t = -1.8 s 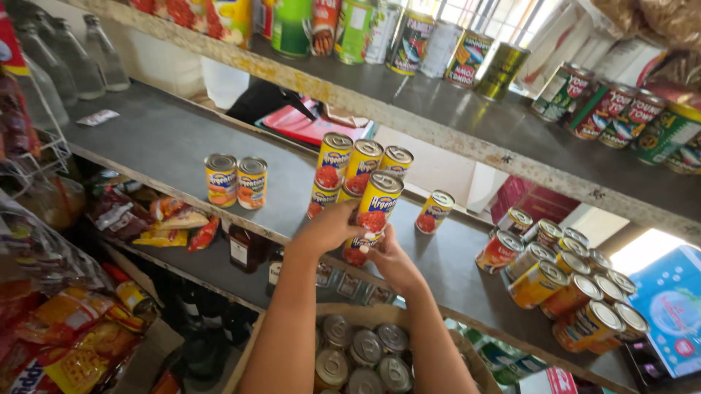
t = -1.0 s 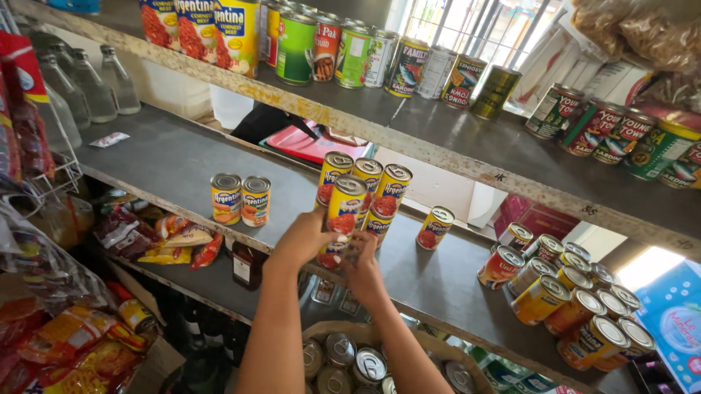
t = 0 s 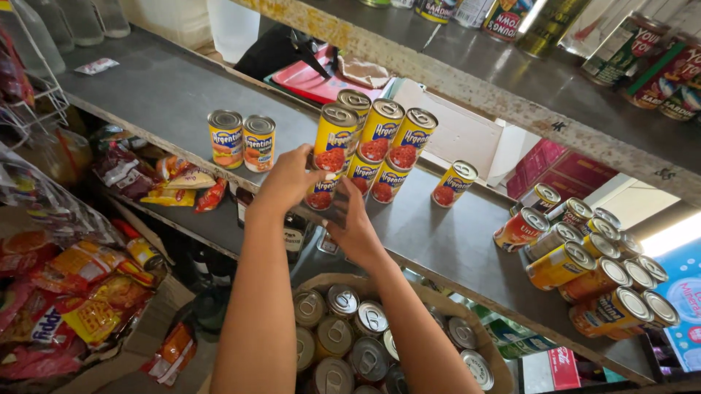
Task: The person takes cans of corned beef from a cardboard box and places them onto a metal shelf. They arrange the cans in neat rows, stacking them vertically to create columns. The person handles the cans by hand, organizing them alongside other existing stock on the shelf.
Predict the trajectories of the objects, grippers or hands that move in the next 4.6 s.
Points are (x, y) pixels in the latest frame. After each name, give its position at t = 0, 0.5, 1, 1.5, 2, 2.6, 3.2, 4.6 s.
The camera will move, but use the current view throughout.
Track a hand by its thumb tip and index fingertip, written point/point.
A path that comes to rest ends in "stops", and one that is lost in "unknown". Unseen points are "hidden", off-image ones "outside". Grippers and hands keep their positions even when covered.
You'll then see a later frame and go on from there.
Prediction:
yellow Argentina corned beef can: (334, 138) (329, 136) (321, 129) (314, 126) (314, 123) stops
yellow Argentina corned beef can: (322, 190) (318, 189) (312, 184) (306, 178) (307, 175) (307, 174) (308, 172) (305, 168)
left hand: (328, 174)/(317, 153) (326, 173)/(316, 154) (321, 167)/(309, 149) (312, 163)/(300, 144) (310, 159)/(301, 144) (313, 157)/(302, 138) (313, 155)/(304, 136) (240, 153)/(224, 129)
right hand: (325, 225)/(342, 180) (324, 230)/(333, 179) (317, 237)/(317, 185) (306, 238)/(309, 186) (303, 230)/(320, 180) (303, 231)/(315, 179) (305, 231)/(312, 182) (264, 170)/(267, 134)

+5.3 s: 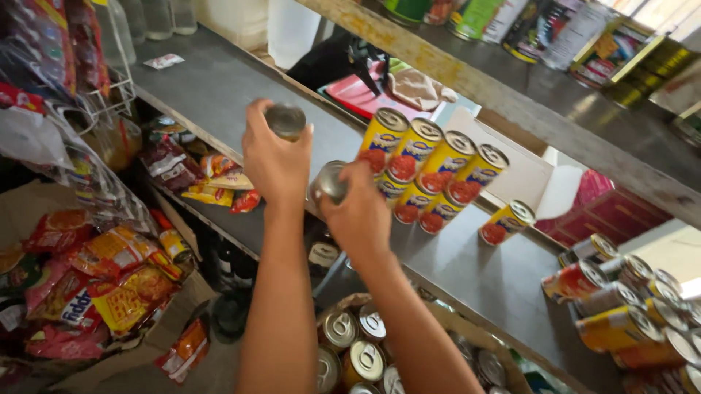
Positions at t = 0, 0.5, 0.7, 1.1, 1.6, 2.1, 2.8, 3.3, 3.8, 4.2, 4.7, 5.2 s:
orange-yellow Argentina can: (284, 124) (461, 234) (460, 244) (452, 243) (452, 245) (454, 256) (452, 257) (451, 256) (451, 257) stops
orange-yellow Argentina can: (331, 184) (484, 248) (487, 270) (495, 273) (508, 259) (494, 218) (492, 218) (492, 218) (493, 217) (491, 218) stops
left hand: (311, 128)/(266, 104) (489, 235)/(475, 187) (474, 254)/(465, 215) (455, 271)/(457, 223) (454, 272)/(456, 230) (454, 275)/(457, 237) (452, 276)/(453, 240) (454, 276)/(454, 240) (453, 276)/(454, 239) (455, 277)/(455, 237) (453, 275)/(458, 237) (461, 253)/(462, 229)
right hand: (321, 195)/(344, 175) (485, 241)/(511, 218) (490, 267)/(505, 245) (480, 295)/(485, 264) (490, 284)/(493, 261) (475, 243)/(487, 227) (472, 242)/(482, 223) (472, 248)/(484, 223) (468, 251)/(486, 220) (467, 254)/(486, 219) (466, 253)/(484, 222) (474, 252)/(477, 228)

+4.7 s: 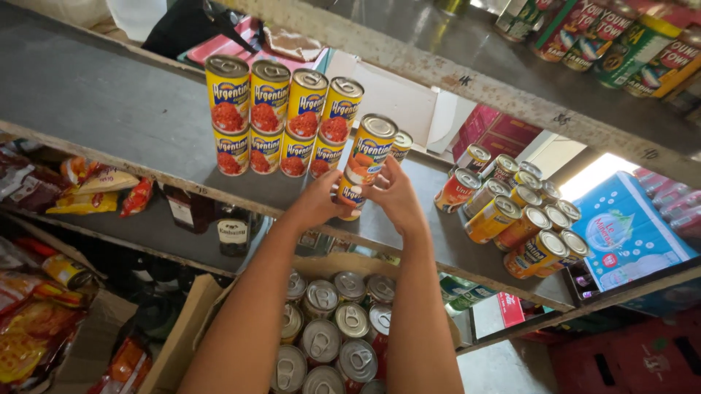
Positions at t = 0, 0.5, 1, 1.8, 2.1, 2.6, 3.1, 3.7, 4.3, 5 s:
orange-yellow Argentina can: (352, 198) (353, 198) (354, 198) (359, 191) (361, 179) (359, 168) stops
orange-yellow Argentina can: (370, 149) (372, 149) (374, 149) (378, 144) (380, 135) (375, 123) (373, 118) stops
yellow Argentina corned beef can: (400, 146) (400, 146) (400, 146) (400, 146) (400, 146) (400, 146) (400, 146) (400, 146) (404, 158) (408, 217)
left hand: (355, 212)/(353, 175) (357, 189)/(354, 167) (354, 184)/(351, 163) (357, 197)/(344, 180) (362, 195)/(346, 180) (361, 193)/(352, 176) (361, 195)/(352, 172) (361, 196)/(351, 163) (362, 198)/(357, 168) (392, 214)/(377, 179)
right hand: (358, 188)/(368, 154) (364, 184)/(364, 161) (366, 185)/(367, 163) (360, 197)/(366, 170) (359, 187)/(369, 164) (358, 175)/(379, 166) (360, 176)/(371, 164) (386, 171)/(402, 148) (387, 163)/(413, 145) (491, 211)/(497, 186)

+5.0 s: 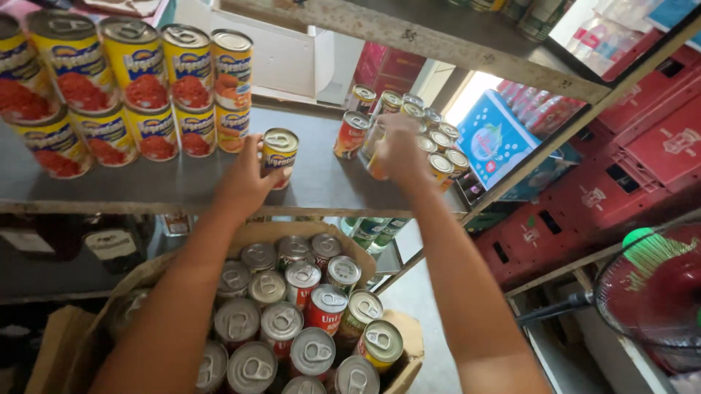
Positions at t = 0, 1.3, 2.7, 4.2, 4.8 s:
yellow Argentina corned beef can: (278, 158) (278, 160) (246, 153) (258, 157) (255, 168)
yellow Argentina corned beef can: (380, 162) (353, 166) (285, 159) (296, 103) (257, 111)
left hand: (289, 169)/(263, 138) (281, 178)/(264, 144) (256, 177)/(241, 142) (263, 172)/(249, 139) (266, 173)/(250, 138)
right hand: (381, 144)/(380, 119) (354, 164)/(364, 139) (281, 188)/(281, 158) (286, 136)/(293, 109) (255, 147)/(260, 115)

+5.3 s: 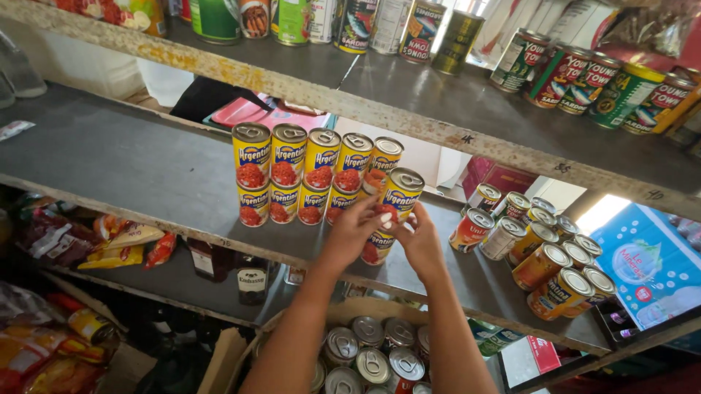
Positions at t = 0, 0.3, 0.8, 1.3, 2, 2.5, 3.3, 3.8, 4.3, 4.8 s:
yellow Argentina corned beef can: (379, 244) (379, 243) (379, 242) (378, 243) (376, 244) (372, 246) (369, 243) (354, 235) (355, 234) (355, 227)
yellow Argentina corned beef can: (400, 197) (400, 196) (399, 197) (396, 196) (396, 197) (394, 195) (386, 192) (367, 184) (366, 184) (361, 180)
left hand: (382, 217)/(381, 197) (378, 219)/(379, 204) (383, 229)/(378, 204) (381, 231)/(377, 207) (379, 231)/(377, 213) (386, 230)/(378, 210) (382, 228)/(371, 210) (367, 218)/(351, 201) stops
right hand: (385, 224)/(393, 202) (384, 228)/(396, 199) (387, 236)/(397, 203) (391, 229)/(386, 213) (394, 231)/(390, 214) (387, 239)/(390, 218) (367, 250)/(379, 231) (359, 242)/(368, 226) (358, 242)/(366, 239) (353, 240)/(361, 237)

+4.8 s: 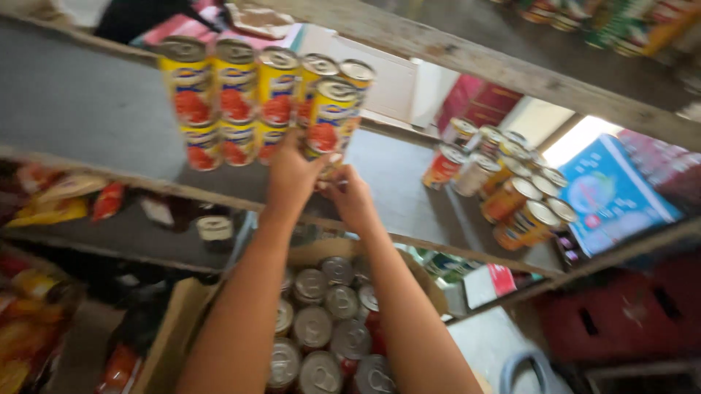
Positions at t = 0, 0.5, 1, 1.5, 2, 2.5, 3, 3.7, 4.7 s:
orange Argentina can: (526, 225) (526, 225) (532, 226) (395, 190) (380, 195) (381, 194) (376, 184) stops
orange Argentina can: (509, 199) (509, 199) (509, 199) (509, 199) (513, 197) (507, 196) (445, 187) (419, 193) (422, 209)
left hand: (336, 154)/(315, 138) (387, 170)/(380, 144) (390, 192)/(393, 167) (376, 208)/(372, 170) (386, 216)/(376, 186) (384, 214)/(377, 182) (375, 200)/(368, 171) (373, 204)/(366, 174) (378, 203)/(372, 177)
right hand: (323, 184)/(331, 180) (482, 155)/(495, 145) (514, 216)/(560, 218) (392, 197)/(408, 169) (506, 191)/(533, 181) (490, 196)/(536, 192) (438, 179)/(455, 168) (402, 223)/(409, 195) (414, 221)/(412, 190)

